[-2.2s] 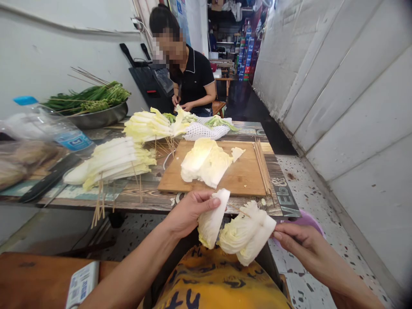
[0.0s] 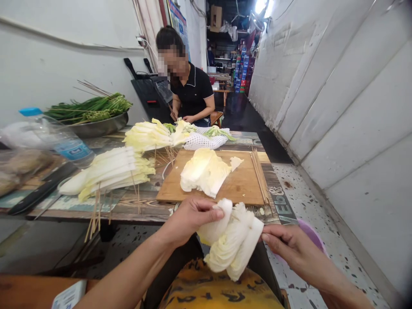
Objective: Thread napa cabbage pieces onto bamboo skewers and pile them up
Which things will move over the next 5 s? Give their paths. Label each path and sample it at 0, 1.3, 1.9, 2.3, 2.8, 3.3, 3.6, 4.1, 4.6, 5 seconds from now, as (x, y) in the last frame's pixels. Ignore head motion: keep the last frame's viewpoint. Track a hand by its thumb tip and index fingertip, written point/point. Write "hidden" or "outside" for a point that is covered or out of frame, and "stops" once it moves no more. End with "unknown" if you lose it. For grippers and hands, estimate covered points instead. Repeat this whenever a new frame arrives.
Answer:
bamboo skewer with cabbage leaves: (237, 242) (233, 233) (258, 245) (253, 220) (251, 211) (257, 188) (259, 192) (257, 204) (251, 220) (248, 236)
napa cabbage piece: (216, 222) (217, 220) (242, 224) hidden hidden hidden hidden hidden hidden hidden
napa cabbage piece: hidden hidden hidden hidden hidden hidden (217, 176) (217, 176) (222, 177) (206, 201)
left hand: (226, 214)/(225, 218) (225, 239)/(226, 232) (213, 197)/(224, 190) (222, 194)/(219, 198) (205, 166)/(207, 158) (210, 183)/(214, 181) (204, 189)/(219, 185) (213, 177)/(215, 181) (206, 175)/(207, 171) (191, 185)/(191, 178)
right hand: (260, 237)/(247, 237) (258, 224)/(256, 236) (285, 243)/(283, 256) (279, 227)/(271, 232) (274, 217)/(273, 225) (283, 206)/(289, 222) (284, 209)/(290, 225) (282, 220)/(284, 234) (279, 233)/(268, 235) (277, 241)/(265, 243)

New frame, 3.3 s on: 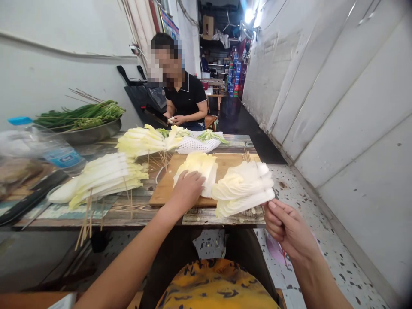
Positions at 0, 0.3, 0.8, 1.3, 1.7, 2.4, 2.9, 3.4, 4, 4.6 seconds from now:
bamboo skewer with cabbage leaves: (245, 188) (248, 192) (246, 204) (241, 218) (237, 234) (238, 228) (236, 229) (237, 230) (235, 233) (237, 236)
napa cabbage piece: hidden (209, 178) (210, 179) (210, 178) (194, 200) (207, 219) stops
left hand: (203, 186)/(207, 183) (197, 192)/(212, 187) (206, 179)/(208, 183) (195, 176)/(196, 174) (180, 186)/(181, 180) (209, 200)/(212, 191) (211, 201)/(213, 194) (212, 202)/(213, 195) (215, 203)/(216, 198) (216, 209)/(217, 215)
right hand: (269, 203)/(275, 218) (270, 206)/(277, 221) (269, 217)/(272, 230) (266, 229)/(257, 232) (263, 236)/(253, 239) (257, 234)/(246, 232) (255, 233)/(244, 233) stops

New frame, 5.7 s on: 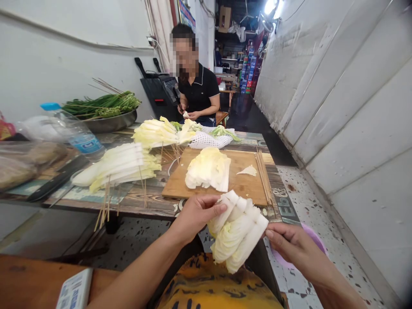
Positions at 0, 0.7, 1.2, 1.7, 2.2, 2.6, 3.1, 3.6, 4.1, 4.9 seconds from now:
bamboo skewer with cabbage leaves: (239, 233) (248, 171) (250, 176) (250, 175) (251, 178) (251, 179) (250, 177) (249, 178) stops
napa cabbage piece: (222, 213) (233, 168) (237, 169) (237, 172) (239, 171) (239, 170) (238, 170) (237, 172) (238, 172) (235, 171)
left hand: (229, 208)/(232, 202) (218, 196)/(220, 179) (245, 202)/(247, 185) (244, 204)/(250, 194) (234, 184)/(237, 171) (235, 195)/(238, 182) (237, 194)/(238, 188) (236, 194)/(240, 190) (236, 194)/(237, 183) (241, 198)/(239, 184)
right hand: (264, 231)/(258, 242) (258, 196)/(252, 188) (265, 210)/(260, 204) (266, 213)/(256, 204) (262, 211)/(253, 199) (263, 211)/(254, 201) (265, 209)/(256, 201) (265, 208)/(257, 203) (264, 211)/(257, 206) (262, 209)/(253, 200)

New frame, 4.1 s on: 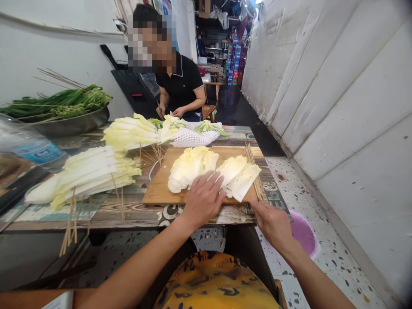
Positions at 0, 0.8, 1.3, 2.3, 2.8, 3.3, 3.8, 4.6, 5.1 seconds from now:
bamboo skewer with cabbage leaves: (238, 177) (235, 176) (244, 164) (201, 245) (202, 234) (47, 214) (57, 168) (82, 169) (82, 169)
napa cabbage piece: (226, 170) (223, 170) (217, 177) (196, 204) (196, 203) (115, 172) hidden hidden hidden
left hand: (225, 194)/(225, 182) (231, 197)/(228, 183) (204, 180)/(194, 158) (212, 219)/(214, 208) (212, 213)/(213, 201) (98, 204)/(136, 176) (42, 146)/(46, 143) (112, 150)/(104, 138) (208, 186)/(214, 186)
right hand: (255, 208)/(248, 203) (253, 206)/(243, 198) (273, 185)/(264, 179) (259, 226)/(252, 233) (260, 225)/(253, 225) (208, 195)/(207, 194) (95, 188)/(102, 184) (254, 167)/(256, 164) (253, 169)/(255, 166)

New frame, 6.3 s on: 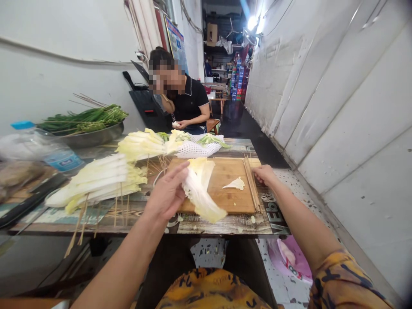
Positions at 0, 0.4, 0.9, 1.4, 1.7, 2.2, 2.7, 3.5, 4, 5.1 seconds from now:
thin bamboo skewer: (252, 167) (258, 152) (222, 193) (231, 216) (227, 230) (238, 227) (239, 228) (241, 230) (246, 232) (240, 238)
napa cabbage piece with a hole: (203, 197) (210, 239) (210, 232) (206, 228) (209, 230) (204, 235) (205, 236) (208, 240) (210, 241) (213, 253)
left hand: (190, 170)/(191, 163) (211, 199)/(209, 205) (211, 205)/(209, 210) (207, 212)/(211, 208) (214, 217)/(217, 214) (203, 215)/(208, 216) (205, 219)/(209, 221) (212, 223)/(216, 227) (211, 225)/(216, 227) (217, 238)/(217, 248)
right hand: (250, 169)/(252, 169) (253, 158)/(254, 157) (214, 221)/(216, 222) (231, 221)/(224, 227) (224, 235)/(219, 233) (251, 234)/(237, 225) (257, 234)/(240, 227) (259, 236)/(243, 229) (261, 241)/(246, 230) (254, 246)/(238, 238)

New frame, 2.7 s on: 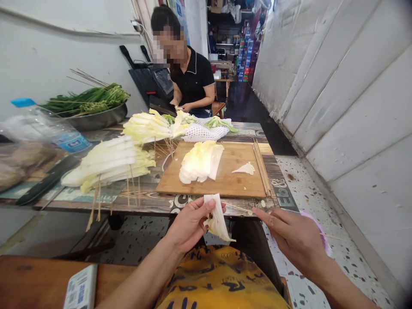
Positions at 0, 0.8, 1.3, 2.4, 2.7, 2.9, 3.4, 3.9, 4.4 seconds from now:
thin bamboo skewer: (252, 212) (254, 214) (259, 215) (255, 221) (252, 219) (245, 218) (252, 217) (259, 204) (267, 200)
napa cabbage piece with a hole: (217, 218) (220, 222) (222, 222) (226, 234) (227, 234) (232, 238) (227, 228) (248, 220) (256, 213)
left hand: (218, 201)/(221, 204) (225, 206)/(229, 210) (225, 207)/(229, 209) (232, 221)/(231, 229) (233, 219)/(232, 229) (237, 222)/(235, 230) (233, 214)/(228, 227) (223, 198)/(229, 191) (217, 164)/(221, 160)
right hand: (272, 218)/(253, 211) (274, 220)/(256, 212) (276, 225)/(260, 214) (269, 230)/(252, 221) (264, 228)/(249, 220) (256, 225)/(243, 223) (265, 224)/(253, 222) (270, 216)/(260, 213) (278, 214)/(270, 211)

